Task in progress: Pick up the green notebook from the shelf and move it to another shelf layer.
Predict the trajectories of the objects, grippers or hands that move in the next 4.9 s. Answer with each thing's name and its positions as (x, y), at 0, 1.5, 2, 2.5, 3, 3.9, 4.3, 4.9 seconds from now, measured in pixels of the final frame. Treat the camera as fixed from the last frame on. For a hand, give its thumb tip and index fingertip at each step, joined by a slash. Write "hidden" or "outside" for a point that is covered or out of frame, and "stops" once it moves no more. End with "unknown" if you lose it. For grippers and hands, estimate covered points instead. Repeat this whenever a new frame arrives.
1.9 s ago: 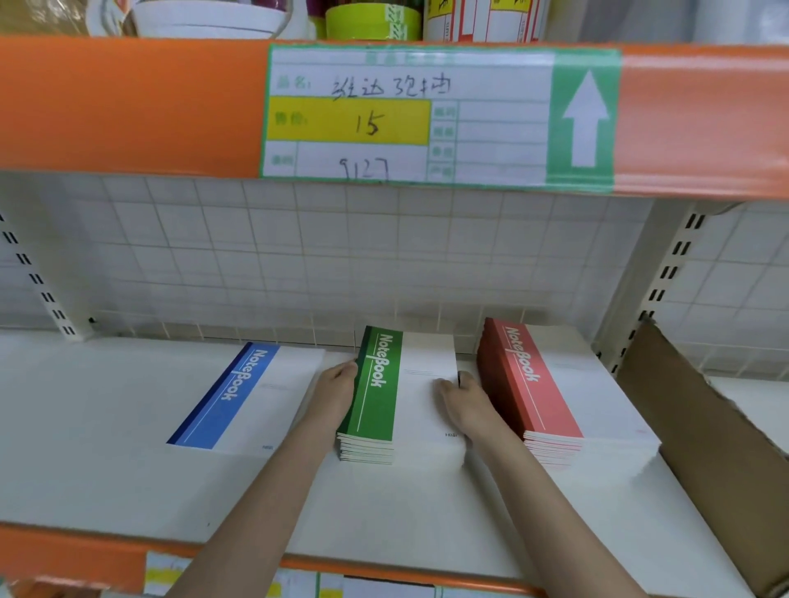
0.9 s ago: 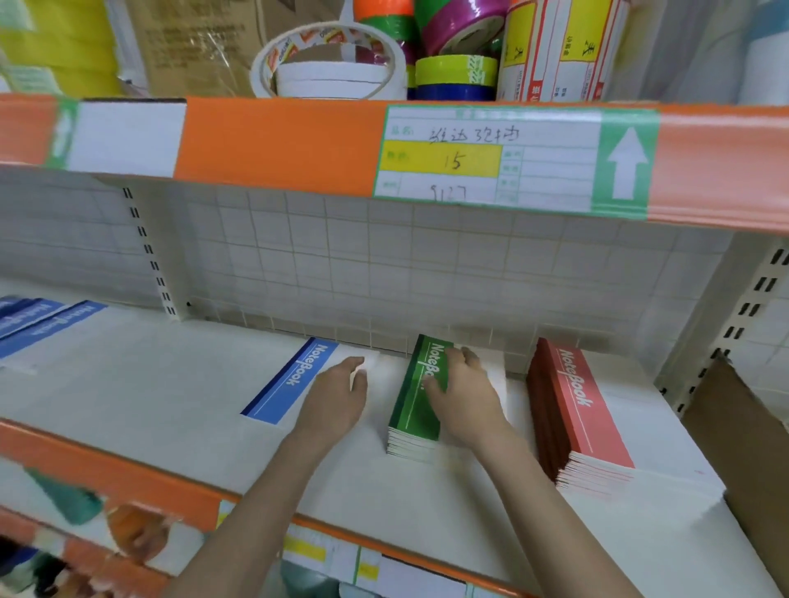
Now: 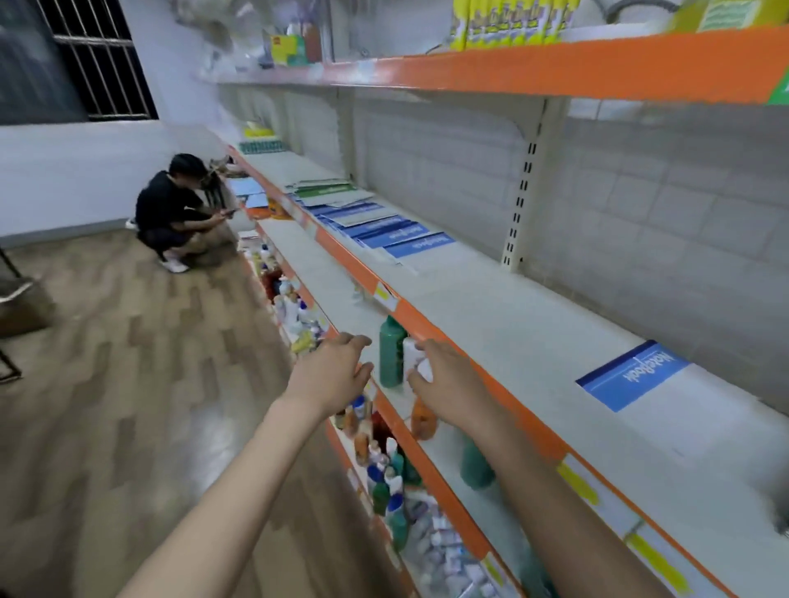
left hand: (370, 356)/(370, 331) (252, 253)/(248, 244) (257, 214)/(260, 206) (252, 200)/(257, 191) (277, 178)/(284, 171) (327, 185)/(337, 184) stops
right hand: (408, 366)/(415, 345) (268, 245)/(270, 236) (269, 212)/(275, 205) (264, 198)/(271, 193) (286, 176)/(294, 171) (325, 184)/(334, 182) stops

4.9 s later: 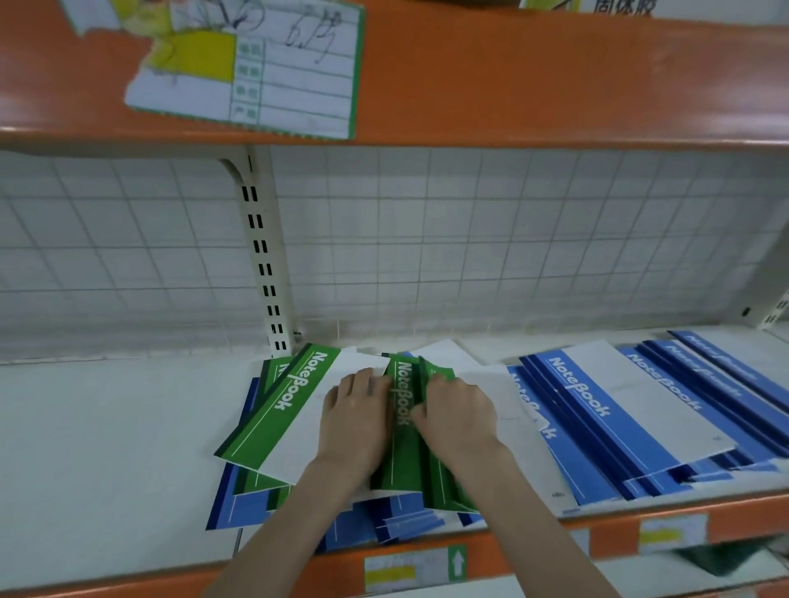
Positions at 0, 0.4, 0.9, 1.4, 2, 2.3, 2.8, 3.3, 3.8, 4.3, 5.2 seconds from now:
bunch of green-and-white notebooks: (466, 429) (471, 427) (470, 424) (448, 418) (437, 418) (438, 415) (394, 413) (408, 420) (354, 339) (353, 361) (551, 417)
bunch of green-and-white notebooks: (308, 417) (308, 417) (301, 422) (302, 423) (300, 418) (302, 426) (281, 428) (307, 453) stops
left hand: (390, 392)/(390, 374) (386, 392)/(382, 366) (384, 394)/(375, 369) (363, 396)/(374, 384) (344, 411)/(379, 386) (334, 396)/(307, 375) (346, 404)/(317, 384) (363, 392)/(347, 368) (302, 308)/(302, 284) (329, 366)/(313, 355) (514, 359)/(515, 370)
right hand: (424, 391)/(434, 388) (416, 389)/(434, 386) (426, 383)/(439, 391) (402, 379)/(406, 350) (393, 384)/(375, 366) (401, 373)/(389, 367) (354, 364)/(347, 357) (396, 362)/(394, 332) (399, 314)/(413, 347) (393, 341)/(377, 349) (602, 419)/(585, 483)

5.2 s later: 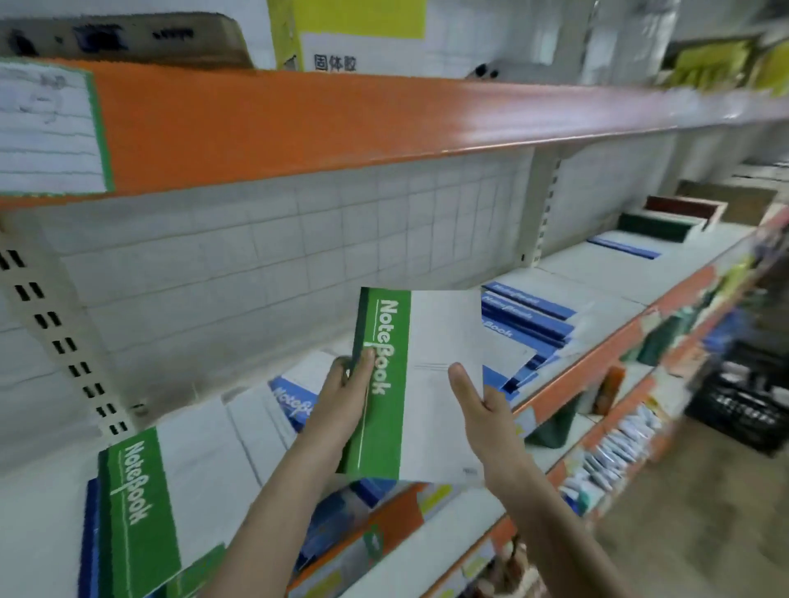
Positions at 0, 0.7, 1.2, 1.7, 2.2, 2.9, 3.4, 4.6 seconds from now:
bunch of green-and-white notebooks: (415, 382) outside outside outside outside outside (775, 249) (672, 222)
left hand: (372, 346)/(377, 355) (744, 460)/(759, 467) outside (775, 368)/(788, 375) outside outside (765, 228)/(766, 236) (682, 206)/(678, 217)
right hand: (448, 368)/(448, 422) outside outside outside outside outside outside (694, 202)/(690, 210)

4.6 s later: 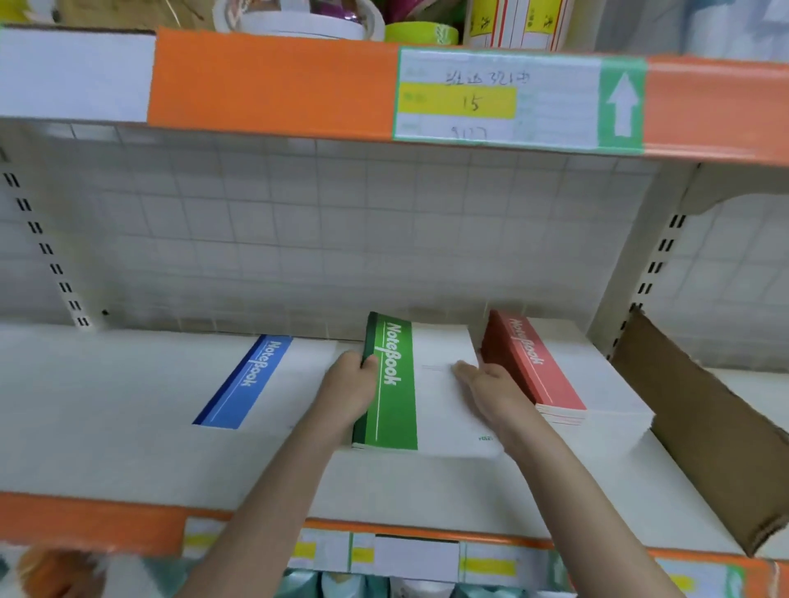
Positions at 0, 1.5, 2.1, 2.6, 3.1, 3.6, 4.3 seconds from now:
bunch of green-and-white notebooks: (423, 382) (416, 372) (414, 374) (416, 370) (420, 364) (420, 364) hidden
left hand: (374, 350)/(378, 373) (376, 339)/(394, 350) (380, 333)/(383, 336) (380, 330)/(400, 352) (317, 346)/(314, 331) (15, 442)/(19, 404) outside
right hand: (458, 357)/(452, 374) (446, 346)/(459, 337) (451, 343)/(462, 329) (449, 340)/(457, 326) (385, 344)/(395, 321) (84, 418)/(110, 377) outside

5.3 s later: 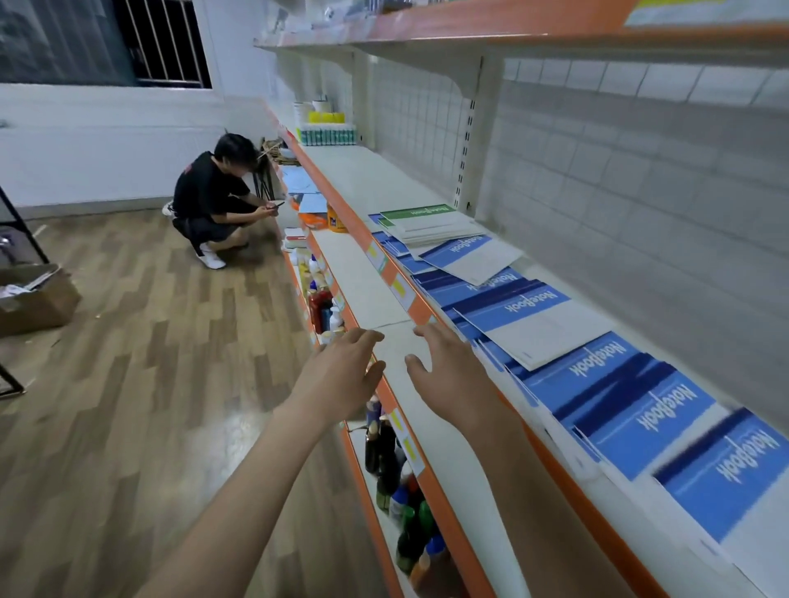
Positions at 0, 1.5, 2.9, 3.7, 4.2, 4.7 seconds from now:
left hand: (385, 355)/(384, 325) (401, 203)/(407, 200) (420, 207)/(427, 204) (418, 217)/(431, 206) (416, 202)/(424, 199) (414, 217)/(427, 216)
right hand: (405, 350)/(410, 324) (411, 211)/(425, 203) (396, 203)/(427, 202) (402, 211)/(428, 200) (392, 214)/(422, 197) (407, 208)/(427, 193)

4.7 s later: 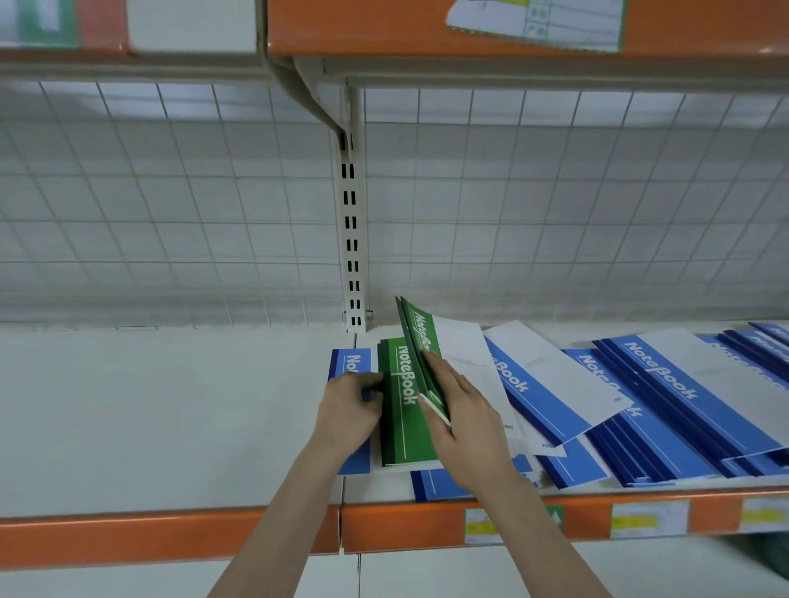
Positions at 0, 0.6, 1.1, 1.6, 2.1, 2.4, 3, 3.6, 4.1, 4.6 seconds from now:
bunch of green-and-white notebooks: (449, 385) (449, 376) (451, 380) (452, 377) (453, 367) (445, 378) (416, 300) (378, 352) (385, 350) (580, 380)
left hand: (376, 391)/(385, 372) (374, 387)/(401, 347) (379, 379)/(374, 355) (377, 374)/(396, 352) (393, 373)/(395, 351) (417, 387)/(410, 377) (374, 347)/(364, 308) (377, 356)/(363, 336) (386, 339)/(371, 331) (524, 332)/(534, 351)
right hand: (419, 393)/(424, 344) (396, 419)/(415, 348) (424, 390)/(429, 340) (407, 412)/(417, 347) (432, 386)/(442, 331) (383, 428)/(409, 356) (432, 319)/(433, 310) (394, 349)/(399, 346) (429, 344)/(415, 341) (653, 371)/(633, 403)

